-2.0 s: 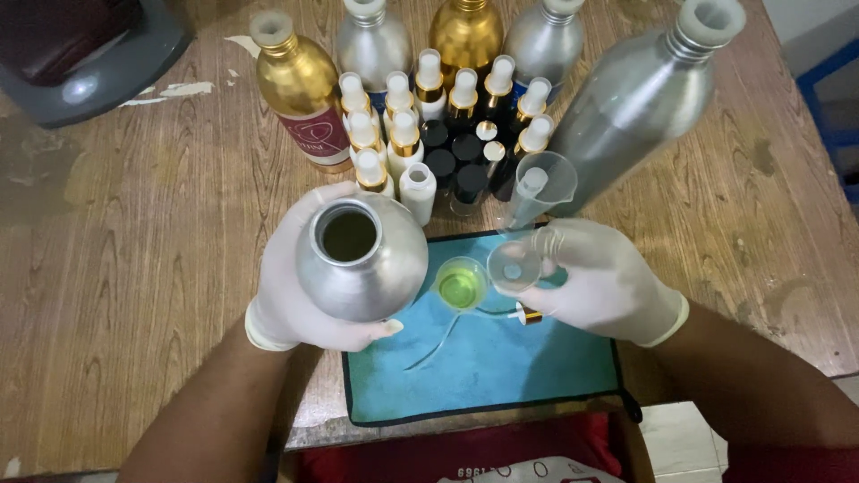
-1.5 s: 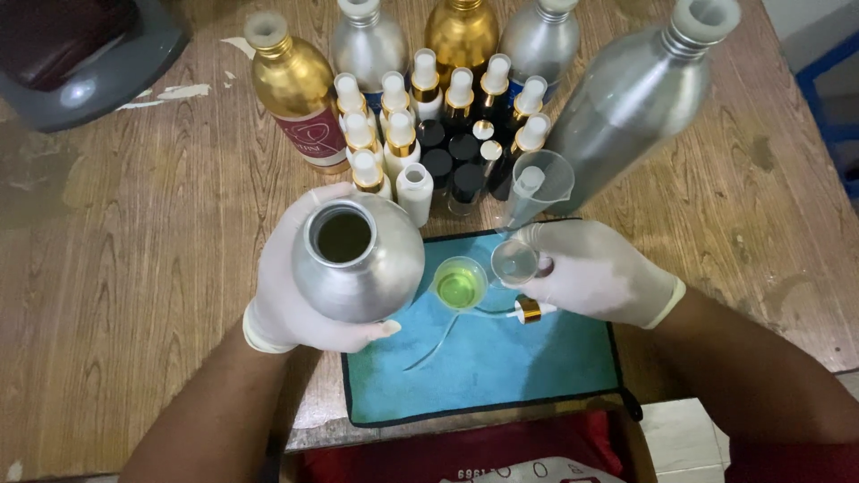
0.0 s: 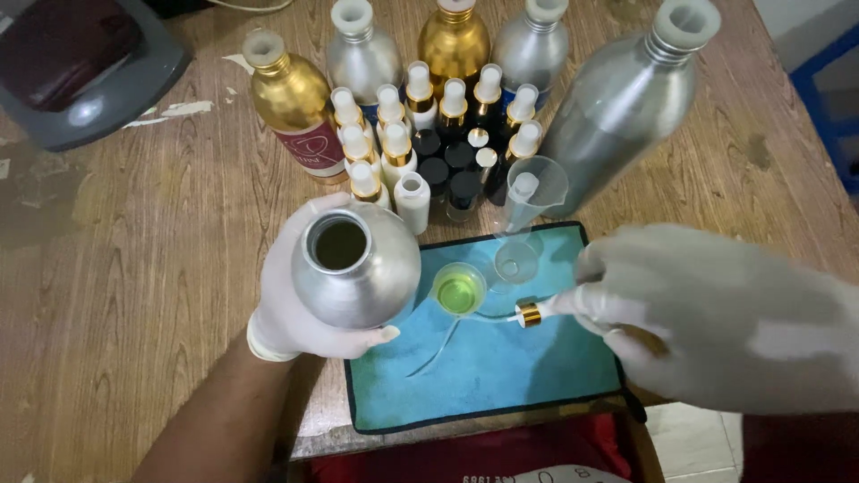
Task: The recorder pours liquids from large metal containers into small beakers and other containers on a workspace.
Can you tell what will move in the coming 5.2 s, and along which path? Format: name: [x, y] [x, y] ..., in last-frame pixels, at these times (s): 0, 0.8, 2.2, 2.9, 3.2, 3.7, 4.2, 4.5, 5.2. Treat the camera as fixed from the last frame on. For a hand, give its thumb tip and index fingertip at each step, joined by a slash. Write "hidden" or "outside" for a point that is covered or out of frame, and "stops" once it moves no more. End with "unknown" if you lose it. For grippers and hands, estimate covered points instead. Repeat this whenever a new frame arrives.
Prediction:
large aluminium bottle: [356, 268] [369, 285] [355, 285] [358, 283] [359, 281] [357, 283] [354, 296] [355, 286] [354, 281]
white plastic screw cap: [597, 311] [328, 272] [305, 259] [325, 264] stops
left hand: [383, 337]/[344, 201] [375, 355]/[394, 238] [378, 351]/[363, 267] [376, 357]/[359, 266] [378, 353]/[364, 279] [376, 358]/[372, 272] [371, 364]/[369, 275] [376, 353]/[367, 243] [382, 342]/[375, 246]
right hand: [609, 328]/[578, 318] [348, 312]/[313, 251] [307, 310]/[261, 202] [309, 323]/[273, 223] [308, 340]/[291, 247] [317, 321]/[277, 256] [348, 305]/[270, 225] [323, 325]/[303, 255] [313, 342]/[308, 237]

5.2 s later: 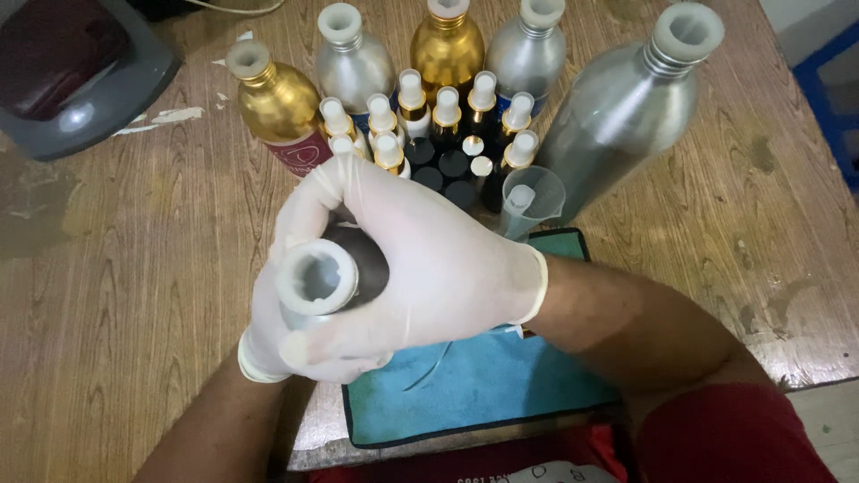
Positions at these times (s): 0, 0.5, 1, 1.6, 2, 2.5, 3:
large aluminium bottle: [349, 287] [350, 287] [352, 287] [350, 287] [345, 312] [348, 297] [345, 299]
left hand: [378, 348]/[370, 251] [372, 359]/[366, 263] [377, 357]/[372, 258] [375, 358]/[370, 270] [370, 366]/[360, 248] [369, 365]/[369, 264] [371, 363]/[364, 268]
right hand: [305, 356]/[300, 246] [317, 325]/[309, 241] [318, 306]/[279, 242] [317, 334]/[301, 239] [350, 288]/[267, 242] [323, 306]/[263, 227] [320, 324]/[278, 270]

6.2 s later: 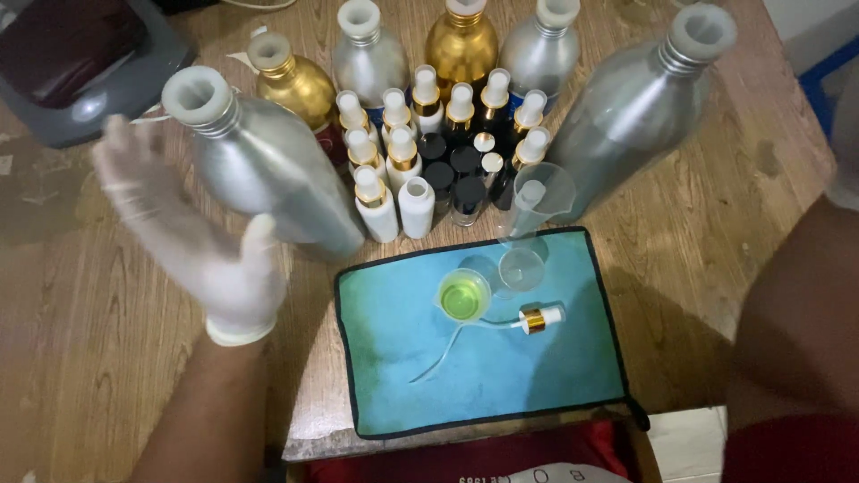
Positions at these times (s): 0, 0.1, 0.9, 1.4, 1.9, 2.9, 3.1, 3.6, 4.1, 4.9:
large aluminium bottle: [629, 125] [629, 125] [686, 135] [695, 238] [681, 256] [663, 281] [709, 256] [702, 259] [709, 229] [697, 252]
white plastic screw cap: [702, 31] [702, 31] [777, 43] hidden hidden hidden hidden hidden hidden [610, 312]
left hand: [283, 219]/[114, 154] [265, 227]/[87, 164] [517, 215]/[573, 95] [728, 173]/[845, 125] [733, 216]/[770, 201] [781, 214]/[802, 134] [733, 213]/[803, 149] [718, 214]/[845, 142] [736, 209]/[754, 150] [542, 309]/[624, 258]

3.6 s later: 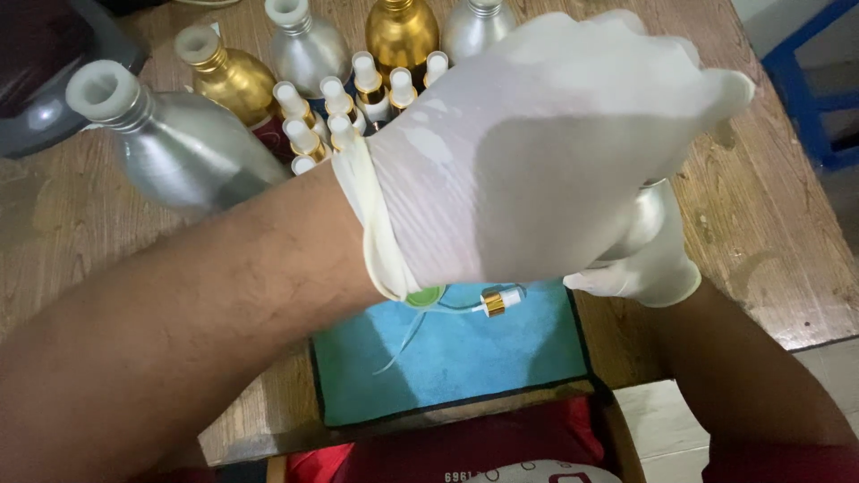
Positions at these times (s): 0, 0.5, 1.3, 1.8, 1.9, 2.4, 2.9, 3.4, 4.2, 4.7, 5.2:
large aluminium bottle: [636, 228] [644, 199] [629, 220] [597, 251] [597, 252] [570, 249] [563, 246] stops
white plastic screw cap: hidden hidden [490, 268] [378, 282] [381, 280] [388, 281] [386, 278] stops
left hand: [627, 178]/[725, 99] [643, 173]/[654, 113] [464, 281]/[518, 223] [375, 300]/[367, 262] [382, 302]/[378, 270] [387, 299]/[387, 279] [385, 296]/[385, 277] [384, 296]/[386, 277] [384, 297]/[385, 277] [383, 293]/[384, 274] [382, 289]/[388, 268]
right hand: [570, 274]/[581, 152] [558, 278]/[567, 179] [602, 284]/[586, 194] [579, 306]/[585, 191] [571, 306]/[580, 206] [537, 294]/[531, 231] [557, 299]/[545, 199] [559, 297]/[552, 216] [539, 292]/[546, 224] [561, 298]/[551, 216] [557, 297]/[549, 219]

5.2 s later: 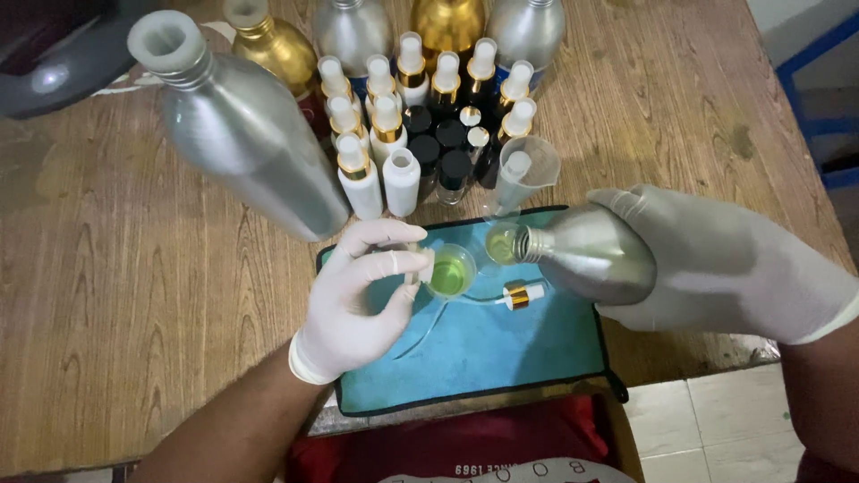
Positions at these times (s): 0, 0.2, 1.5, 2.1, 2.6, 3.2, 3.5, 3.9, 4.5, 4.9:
large aluminium bottle: [596, 254] [598, 252] hidden hidden hidden [569, 265] [567, 266] [655, 247] [628, 245] [640, 238]
white plastic screw cap: [421, 266] [420, 265] hidden hidden hidden hidden hidden [762, 162] [743, 152] [746, 160]
left hand: [413, 283]/[423, 262] [411, 283]/[421, 261] [734, 183]/[760, 122] [700, 125]/[708, 115] [703, 235]/[756, 146] [742, 220]/[802, 102] [738, 264]/[856, 150] [741, 258]/[832, 142] [750, 179]/[821, 70] [746, 189]/[857, 79]
right hand: [590, 301]/[583, 221] [585, 300]/[583, 234] [629, 243]/[655, 150] [581, 252]/[616, 183] [602, 256]/[631, 173] [610, 246]/[634, 153] [716, 245]/[742, 204] [610, 218]/[622, 147] [621, 265]/[631, 183] [595, 259]/[604, 203]

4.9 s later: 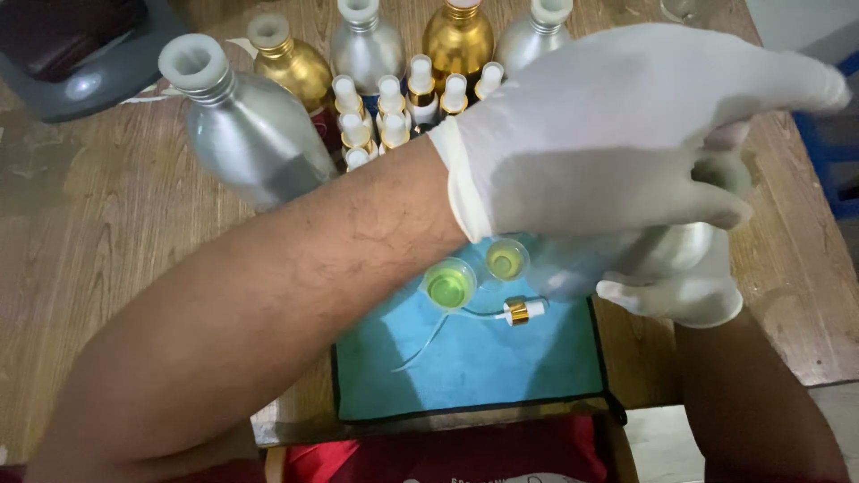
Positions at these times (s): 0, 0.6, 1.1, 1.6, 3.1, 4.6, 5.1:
large aluminium bottle: [638, 250] [657, 105] [629, 102] [613, 94] [605, 101] stops
white plastic screw cap: [722, 174] [766, 11] [703, 14] [684, 8] [679, 16] stops
small clear plastic cup: [506, 259] [506, 259] [506, 259] [506, 259] [504, 251] [472, 261] [458, 262]
left hand: [732, 203]/[834, 100] [462, 319]/[477, 262] [441, 306]/[442, 248] [438, 294]/[439, 232] [454, 314]/[456, 235] [450, 306]/[459, 230] [448, 307]/[459, 231]
right hand: [594, 269]/[602, 214] [610, 156]/[687, 73] [575, 149]/[654, 79] [563, 141]/[644, 78] [509, 288]/[501, 239] [486, 278]/[470, 241] [492, 274]/[472, 238]

